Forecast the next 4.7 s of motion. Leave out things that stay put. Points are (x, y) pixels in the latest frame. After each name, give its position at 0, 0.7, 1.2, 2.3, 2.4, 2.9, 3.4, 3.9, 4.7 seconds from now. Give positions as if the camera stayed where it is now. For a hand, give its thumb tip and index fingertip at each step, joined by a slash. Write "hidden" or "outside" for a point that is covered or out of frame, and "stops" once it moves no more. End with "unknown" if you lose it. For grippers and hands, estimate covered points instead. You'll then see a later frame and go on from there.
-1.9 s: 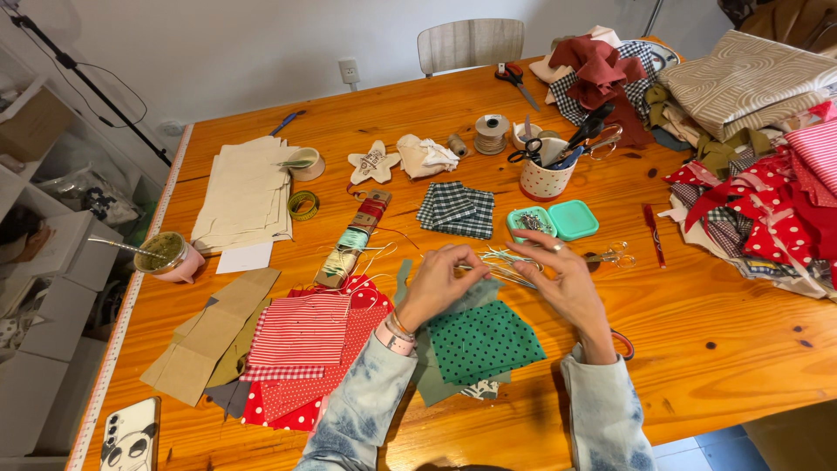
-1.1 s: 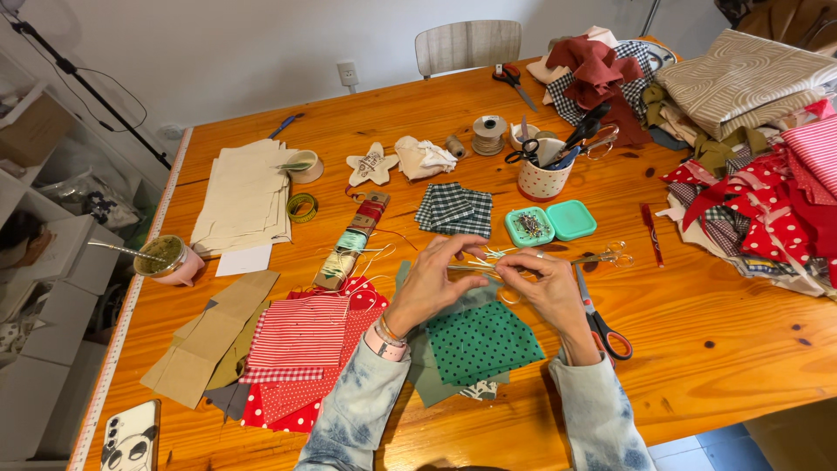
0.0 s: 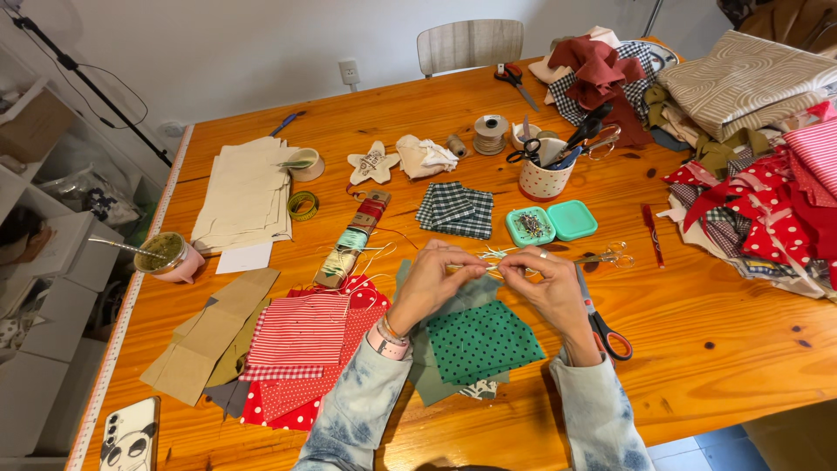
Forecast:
right hand: (500, 270)/(498, 267) (492, 267)/(488, 266) (489, 271)/(482, 270) (485, 276)/(482, 276) (484, 275)/(483, 274) (492, 265)/(494, 264) (498, 262)/(500, 260) (491, 266)/(492, 264) (493, 260)/(493, 262)

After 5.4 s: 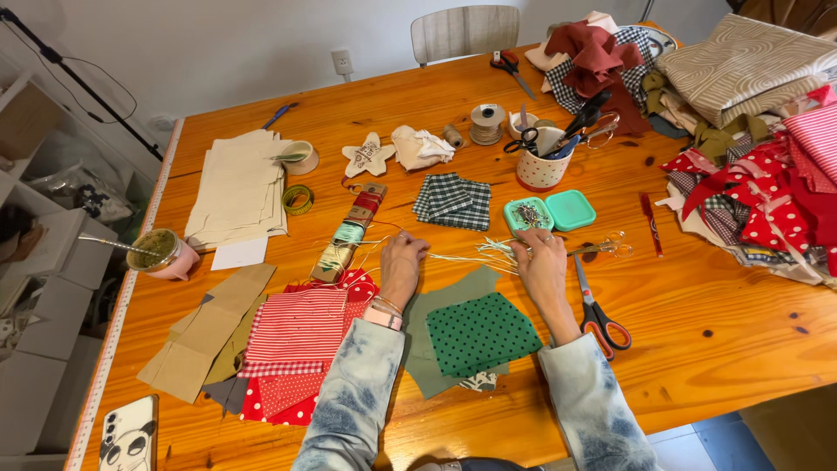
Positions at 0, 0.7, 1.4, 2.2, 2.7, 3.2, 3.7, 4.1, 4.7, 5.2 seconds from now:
short pale mint string: hidden (452, 259) (485, 255) (494, 255) (484, 262) (480, 259) (483, 253) (485, 252) (477, 268) (474, 282)
left hand: (426, 250)/(428, 248) (428, 258)/(424, 256) (477, 257)/(481, 254) (464, 242)/(462, 250) (481, 263)/(476, 252) (481, 267)/(484, 244) (476, 260)/(471, 262) (485, 250)/(484, 245) (471, 275)/(471, 270) (472, 287)/(471, 282)
right hand: (512, 244)/(515, 235) (470, 266)/(464, 251) (491, 253)/(496, 227) (519, 254)/(518, 241) (489, 270)/(481, 250) (492, 260)/(489, 257) (494, 260)/(488, 257) (480, 262)/(477, 259) (483, 267)/(477, 265) (477, 281)/(471, 283)

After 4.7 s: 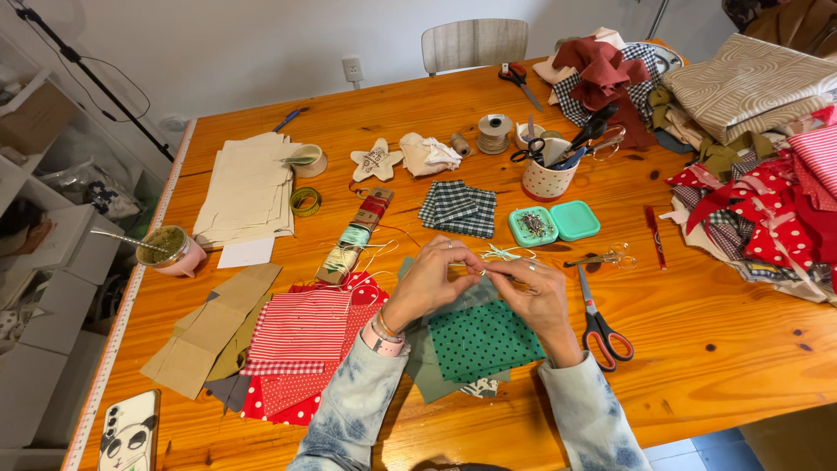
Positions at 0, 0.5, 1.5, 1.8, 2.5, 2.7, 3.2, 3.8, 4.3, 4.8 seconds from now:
short pale mint string: (483, 272) (479, 286) (479, 272) (482, 267) (491, 264) (491, 262) (488, 259) (485, 264) (504, 253) hidden
left hand: (477, 279)/(476, 274) (477, 291)/(476, 287) (479, 277)/(477, 270) (482, 275)/(482, 265) (495, 265)/(494, 253) (491, 263)/(488, 255) (476, 258)/(476, 256) (470, 261)/(469, 255) (434, 263)/(431, 266) (470, 264)/(473, 259)
right hand: (489, 271)/(483, 269) (483, 286)/(476, 287) (484, 271)/(482, 271) (487, 269)/(487, 269) (492, 265)/(493, 263) (492, 263)/(494, 263) (498, 258)/(497, 260) (502, 255)/(502, 259) (513, 255)/(512, 241) (490, 258)/(499, 240)

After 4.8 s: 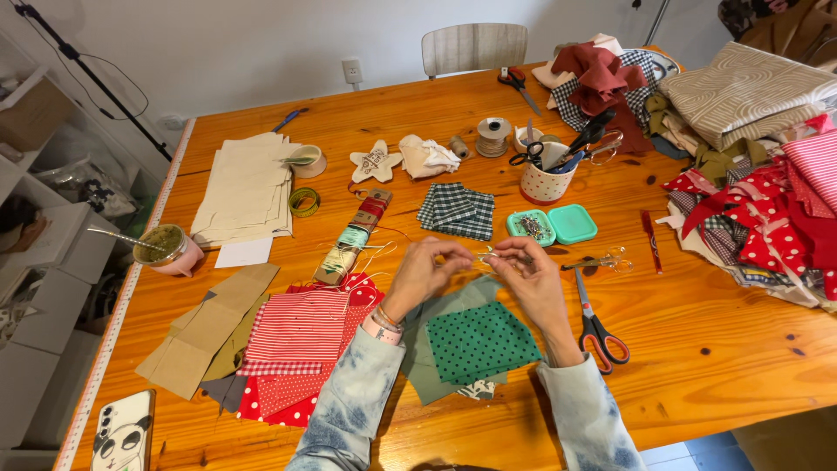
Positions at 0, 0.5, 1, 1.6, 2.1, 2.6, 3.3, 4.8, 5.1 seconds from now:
short pale mint string: (483, 258) (507, 264) (495, 262) (486, 273) (485, 263) (487, 265) (482, 267) (480, 274) (488, 271)
left hand: (469, 266)/(471, 261) (482, 269)/(484, 270) (466, 262)/(467, 259) (482, 279)/(481, 276) (479, 255)/(488, 251) (485, 270)/(487, 270) (482, 275)/(482, 272) (476, 277)/(478, 272) (486, 270)/(493, 272)
right hand: (489, 260)/(498, 242) (531, 251)/(538, 239) (517, 267)/(516, 259) (488, 276)/(482, 264) (492, 270)/(491, 268) (495, 271)/(493, 265) (494, 267)/(486, 266) (482, 271)/(480, 270) (489, 270)/(488, 267)

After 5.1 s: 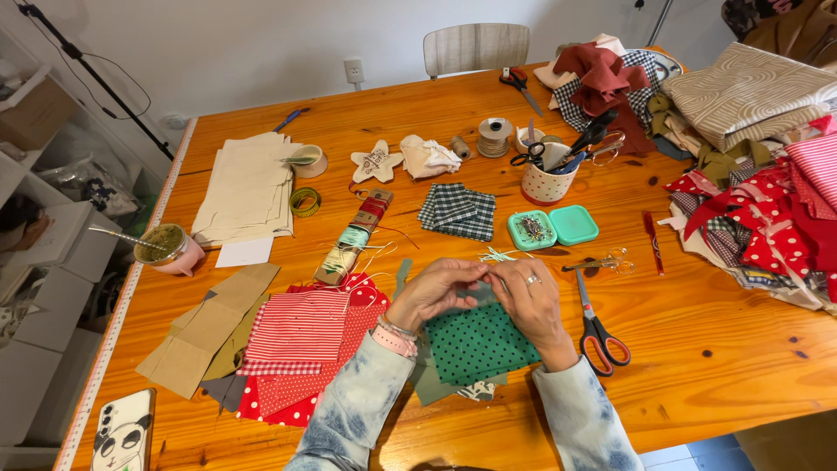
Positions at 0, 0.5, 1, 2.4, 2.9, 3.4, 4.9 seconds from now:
short pale mint string: hidden hidden hidden (484, 256) (504, 254) stops
left hand: (486, 270)/(493, 272) (496, 267)/(492, 259) (499, 268)/(496, 257) (468, 257)/(471, 255) (481, 263)/(483, 264) (501, 270)/(501, 262) (496, 255)/(493, 252)
right hand: (489, 270)/(488, 266) (494, 265)/(493, 262) (500, 259)/(497, 257) (491, 259)/(497, 240) (524, 251)/(532, 238) (499, 271)/(497, 250) (514, 254)/(514, 253)

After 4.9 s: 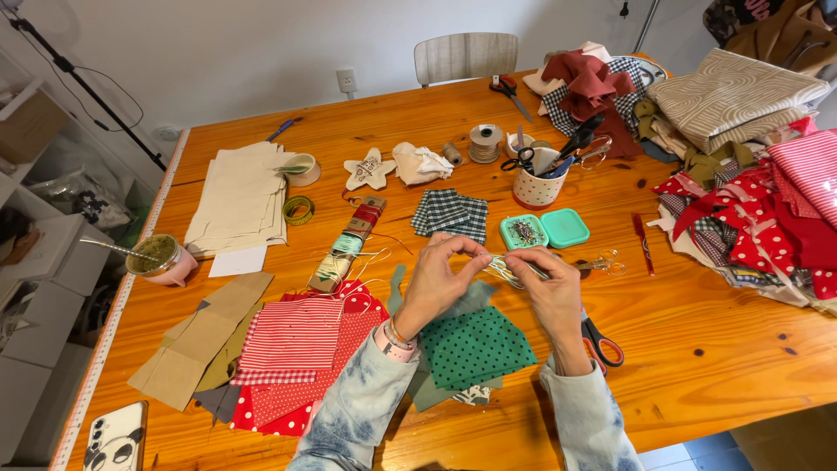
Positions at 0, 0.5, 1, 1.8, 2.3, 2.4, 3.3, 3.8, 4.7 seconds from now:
short pale mint string: (498, 262) (497, 259) (497, 260) (492, 262) (494, 262) (494, 263) (480, 288) (479, 277) (496, 268)
left hand: (487, 259)/(484, 256) (484, 261)/(482, 256) (488, 259)/(491, 256) (486, 268)/(483, 269) (492, 262)/(493, 260) (491, 264)/(491, 262) (479, 290)/(482, 292) (477, 283)/(478, 278) (490, 264)/(489, 256)
right hand: (505, 258)/(505, 257) (509, 259)/(509, 257) (508, 260)/(508, 259) (501, 266)/(497, 263) (499, 264)/(496, 264) (500, 262)/(495, 263) (489, 287)/(480, 290) (491, 280)/(484, 282) (491, 269)/(493, 269)

